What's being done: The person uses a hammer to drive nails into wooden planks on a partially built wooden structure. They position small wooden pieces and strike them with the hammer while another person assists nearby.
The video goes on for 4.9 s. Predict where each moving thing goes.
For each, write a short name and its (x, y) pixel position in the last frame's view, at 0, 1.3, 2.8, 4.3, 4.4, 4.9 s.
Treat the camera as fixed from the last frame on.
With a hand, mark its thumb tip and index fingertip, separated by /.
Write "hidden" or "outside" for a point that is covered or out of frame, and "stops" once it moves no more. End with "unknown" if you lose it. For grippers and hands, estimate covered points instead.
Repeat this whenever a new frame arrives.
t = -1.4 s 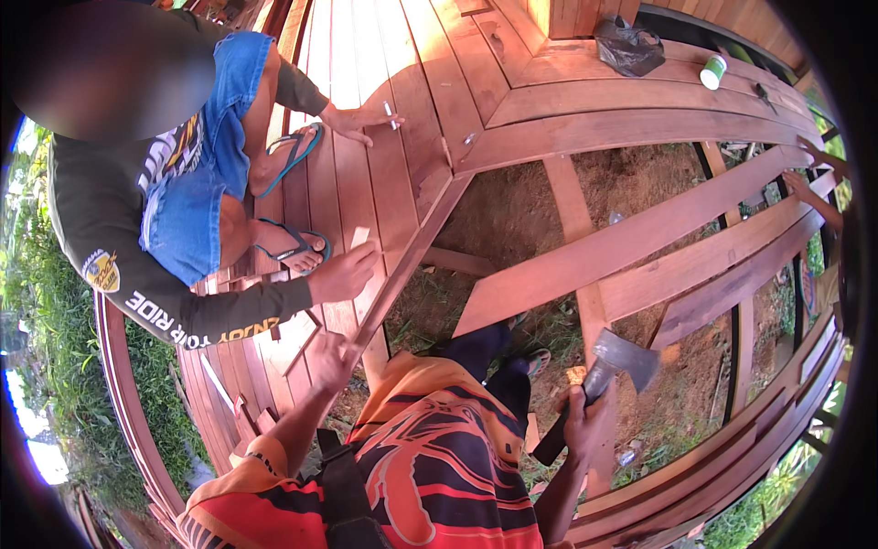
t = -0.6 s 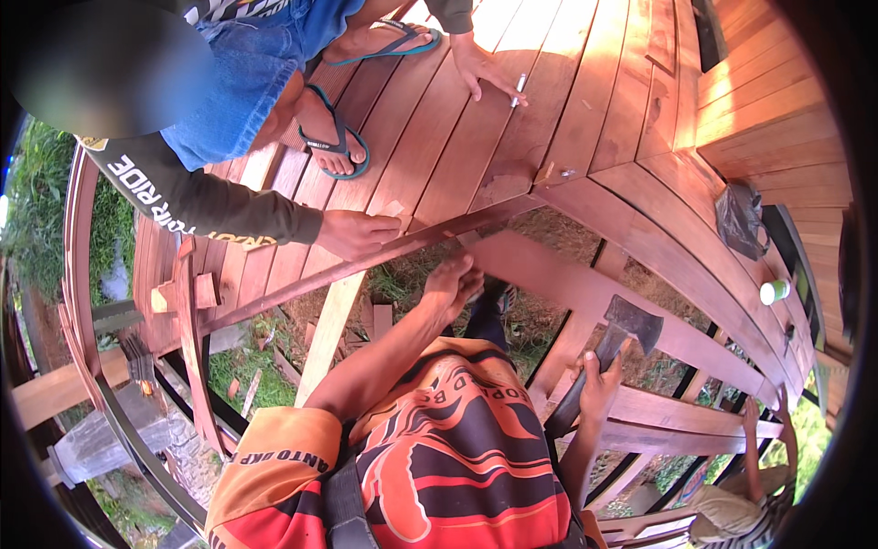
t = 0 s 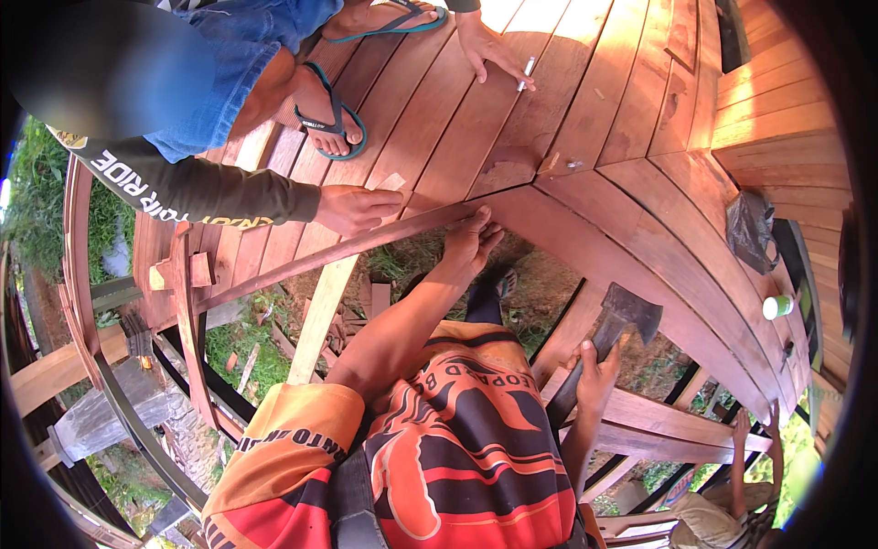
axe with dark handle: (605, 338) (516, 401) (495, 409) (458, 348) (455, 344) (475, 368)
short wooden block: (259, 222) (259, 222) (244, 225) (452, 275) stops
long plank with angled end: (645, 281) (655, 301) (598, 371) stops
left hand: (484, 207)/(485, 213) (500, 198)/(502, 203) (288, 211)/(270, 189) (451, 305)/(483, 280) stops
right hand: (587, 341)/(595, 335) (496, 400)/(505, 396) (474, 409)/(490, 404) (440, 338)/(449, 337) (438, 336)/(450, 335) (458, 356)/(465, 355)

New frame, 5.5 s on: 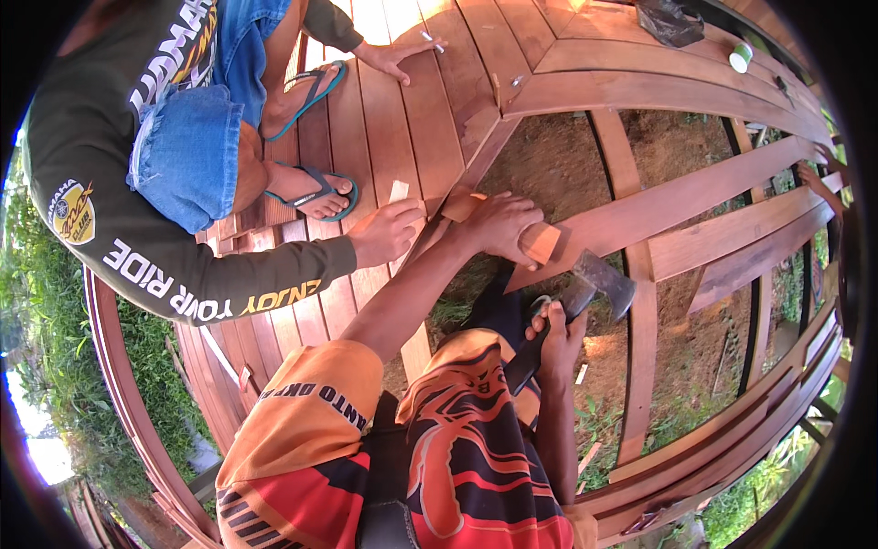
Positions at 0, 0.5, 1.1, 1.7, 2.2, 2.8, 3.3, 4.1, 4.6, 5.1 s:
axe with dark handle: (575, 301) (577, 313) (627, 335) (574, 324) (687, 378) (574, 319) (633, 371) (604, 386) (585, 337) (584, 333)
short wooden block: (502, 225) (500, 231) (500, 232) (498, 231) (496, 230) (497, 228) (514, 405) (454, 300) (492, 237) (496, 244)
left hand: (527, 269)/(532, 224) (525, 277)/(530, 234) (520, 279)/(530, 235) (518, 279)/(529, 234) (516, 277)/(526, 233) (516, 275)/(528, 231) (521, 443)/(537, 395) (488, 330)/(493, 285) (518, 281)/(525, 242) (524, 290)/(526, 246)
right hand: (555, 302)/(561, 300) (558, 313)/(565, 310) (610, 327)/(596, 328) (555, 319)/(561, 316) (690, 363)/(681, 358) (557, 319)/(560, 319) (623, 367)/(622, 365) (593, 382)/(593, 381) (569, 339)/(573, 339) (566, 337)/(574, 332)

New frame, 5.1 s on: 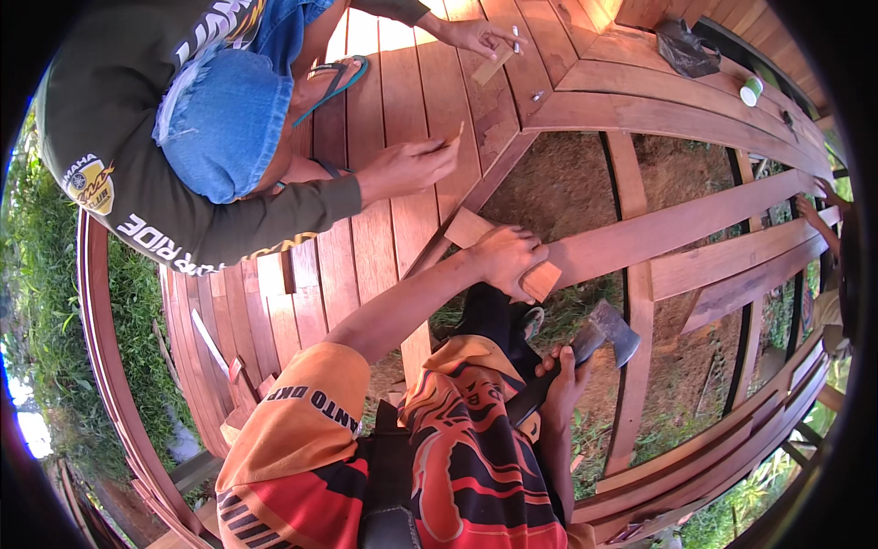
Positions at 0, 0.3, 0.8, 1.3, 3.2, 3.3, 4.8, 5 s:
axe with dark handle: (583, 346) (584, 363) (604, 393) (598, 407) (584, 346) (562, 343) (635, 296) (635, 317)
short wooden block: (503, 254) (516, 340) hidden outside (538, 354) (516, 356) (623, 340) (627, 362)
left hand: (527, 300)/(532, 258) (537, 390)/(543, 342) outside outside/(713, 548) (592, 331)/(598, 327) (556, 332)/(571, 323) (634, 302)/(627, 309) (644, 310)/(637, 307)
right hand: (566, 348)/(573, 344) (570, 366)/(579, 356) (587, 392)/(591, 388) (585, 398)/(587, 397) (788, 237)/(792, 231) (813, 244)/(816, 231) (805, 228)/(812, 214) (805, 193)/(805, 186)

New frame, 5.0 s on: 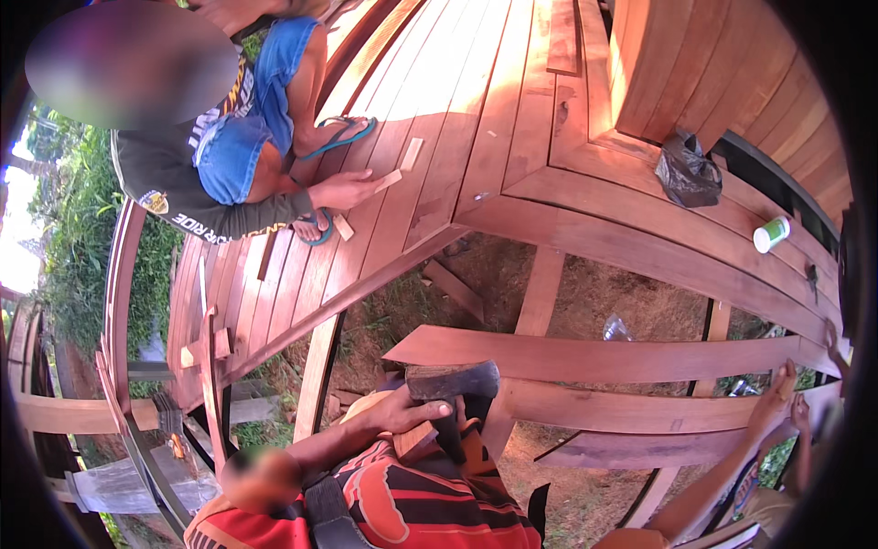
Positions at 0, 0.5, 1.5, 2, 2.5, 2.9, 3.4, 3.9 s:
axe with dark handle: (444, 409) (369, 374) (344, 346) (400, 357) (431, 431) (447, 444) (413, 92) (424, 109)
short wooden block: (413, 436) (337, 401) (317, 377) (358, 370) (382, 378) (380, 348) (412, 293) (354, 334)
thin wooden stick: hidden (456, 157) (443, 131) (429, 163) stops
left hand: (448, 408)/(462, 405) (364, 374)/(380, 374) (340, 347)/(356, 345) (391, 352)/(405, 353) (414, 397)/(412, 384) (410, 372)/(417, 351) (431, 280)/(439, 267) (374, 325)/(388, 316)
right hand: (784, 378)/(790, 369) (480, 149)/(499, 155) (463, 159)/(471, 151) (420, 389)/(434, 371) (404, 432)/(410, 427) (417, 444)/(437, 445) (429, 180)/(440, 87) (440, 149)/(433, 75)

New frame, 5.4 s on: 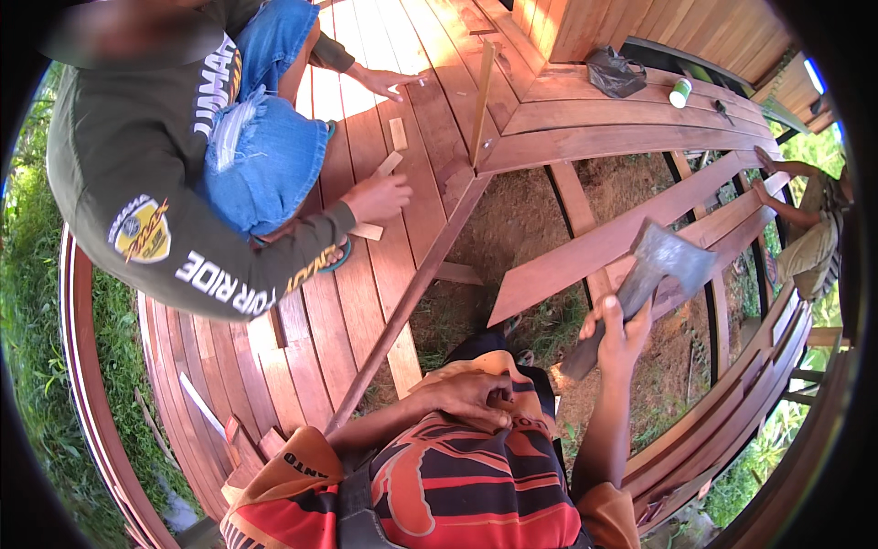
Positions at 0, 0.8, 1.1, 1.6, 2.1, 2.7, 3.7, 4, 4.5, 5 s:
axe with dark handle: (634, 292) (593, 418) (584, 407) (581, 404) (582, 376) (549, 358) (636, 375) (526, 339) (522, 334) (514, 335)
short wooden block: (473, 408) (497, 371) (496, 381) (495, 376) (496, 303) (475, 272) stops
left hand: (507, 421)/(506, 398) (544, 395)/(524, 383) (543, 394)/(524, 386) (545, 390)/(522, 384) (543, 319)/(520, 314) (521, 268)/(502, 276) (516, 267)/(497, 278) (517, 263)/(498, 271) (514, 266)/(495, 274) (513, 272)/(495, 277)
right hand: (610, 294)/(622, 272) (580, 418)/(581, 417) (569, 409)/(572, 407) (567, 407)/(571, 402) (571, 371)/(571, 370) (535, 355)/(537, 355) (630, 357)/(625, 356) (512, 337)/(512, 341) (511, 337)/(511, 338) (497, 336)/(496, 340)

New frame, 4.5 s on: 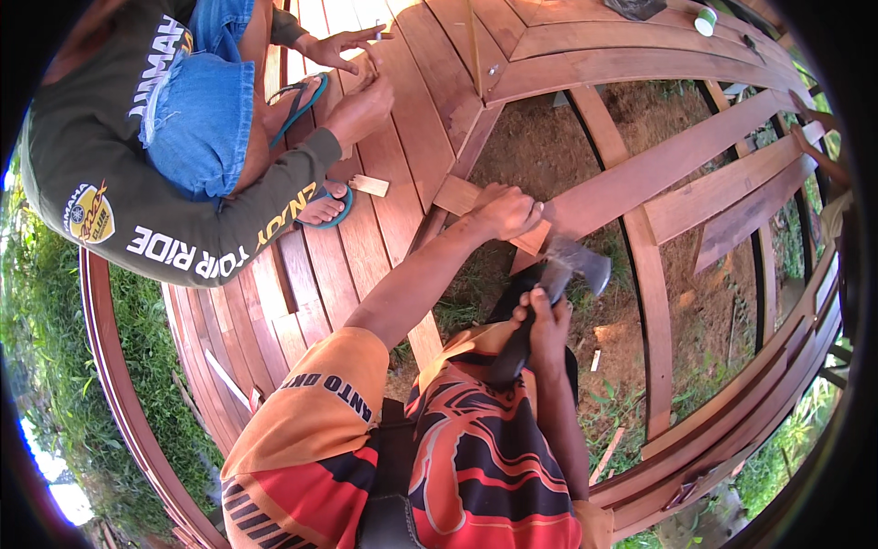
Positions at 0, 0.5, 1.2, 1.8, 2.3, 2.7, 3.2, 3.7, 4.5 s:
axe with dark handle: (551, 285) (543, 286) (547, 295) (649, 332) (547, 291) (699, 353) (565, 297) (553, 284) (575, 295)
right hand: (539, 288)/(540, 289) (524, 288)/(522, 292) (531, 297)/(530, 301) (654, 321)/(640, 320) (531, 294)/(531, 301) (708, 335)/(699, 338) (555, 297)/(552, 308) (538, 291)/(537, 300) (563, 293)/(562, 303)

